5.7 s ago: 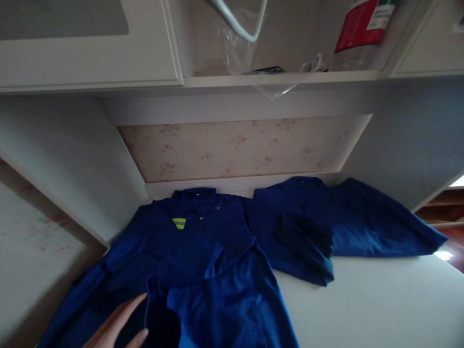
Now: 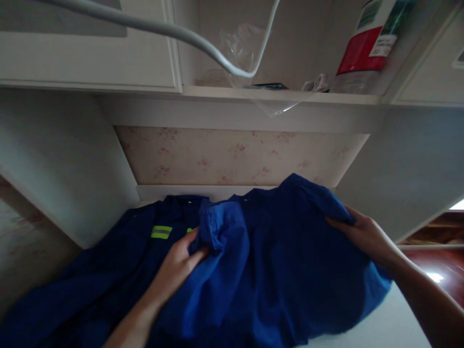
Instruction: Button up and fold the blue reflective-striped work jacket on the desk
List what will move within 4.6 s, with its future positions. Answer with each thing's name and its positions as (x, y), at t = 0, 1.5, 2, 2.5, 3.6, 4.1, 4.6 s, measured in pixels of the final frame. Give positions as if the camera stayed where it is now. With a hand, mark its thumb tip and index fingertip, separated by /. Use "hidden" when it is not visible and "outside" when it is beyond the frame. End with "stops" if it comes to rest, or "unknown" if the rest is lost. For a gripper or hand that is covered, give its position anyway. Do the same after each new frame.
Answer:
blue work jacket with long reflective stripe: (272, 266) (183, 314) (183, 314) (192, 290) (193, 281) stops

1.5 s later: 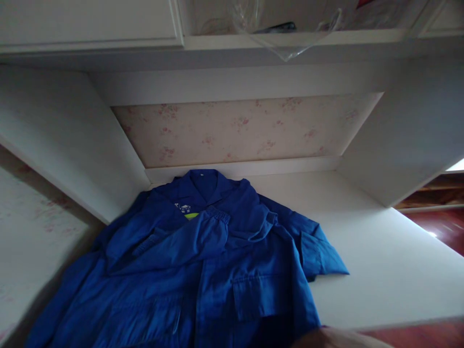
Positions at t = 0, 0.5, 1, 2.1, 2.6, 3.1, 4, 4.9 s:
blue work jacket with long reflective stripe: (203, 271) (203, 271) (214, 243) (214, 238) (212, 235) (214, 239) (210, 232) (213, 217)

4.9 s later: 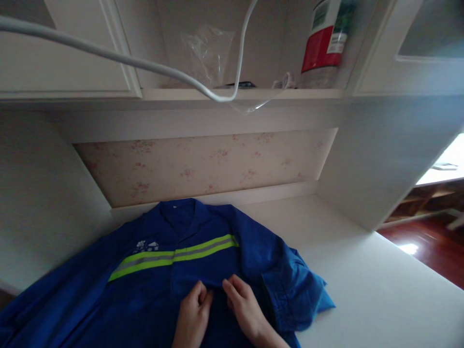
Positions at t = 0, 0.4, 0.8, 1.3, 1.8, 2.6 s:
left hand: (212, 287)/(206, 302) (211, 296)/(208, 306) (210, 301)/(211, 307) (210, 302)/(212, 309) (210, 302)/(214, 308) (209, 304)/(215, 305)
right hand: (222, 278)/(229, 295) (215, 294)/(224, 307) (216, 296)/(222, 309) stops

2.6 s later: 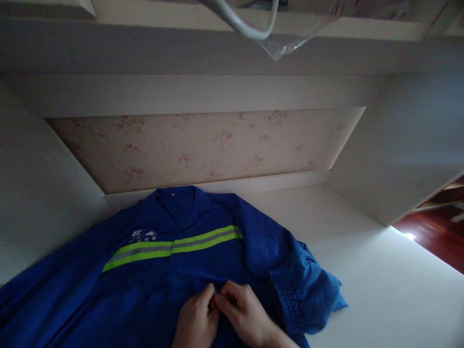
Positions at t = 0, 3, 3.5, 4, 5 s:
blue work jacket with long reflective stripe: (175, 280) (179, 293) (218, 287) (254, 303) (248, 303)
right hand: (216, 297)/(222, 311) (310, 222)/(312, 217) (326, 167)/(322, 161) (331, 277)/(318, 265) (264, 299)/(243, 295)

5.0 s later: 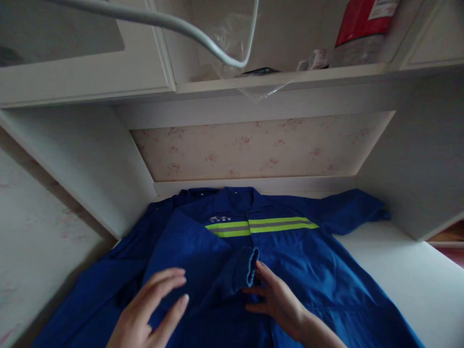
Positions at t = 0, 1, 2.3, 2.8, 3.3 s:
blue work jacket with long reflective stripe: (250, 271) (254, 256) (257, 264) stops
right hand: (259, 261)/(245, 260) (360, 210)/(359, 212) unknown

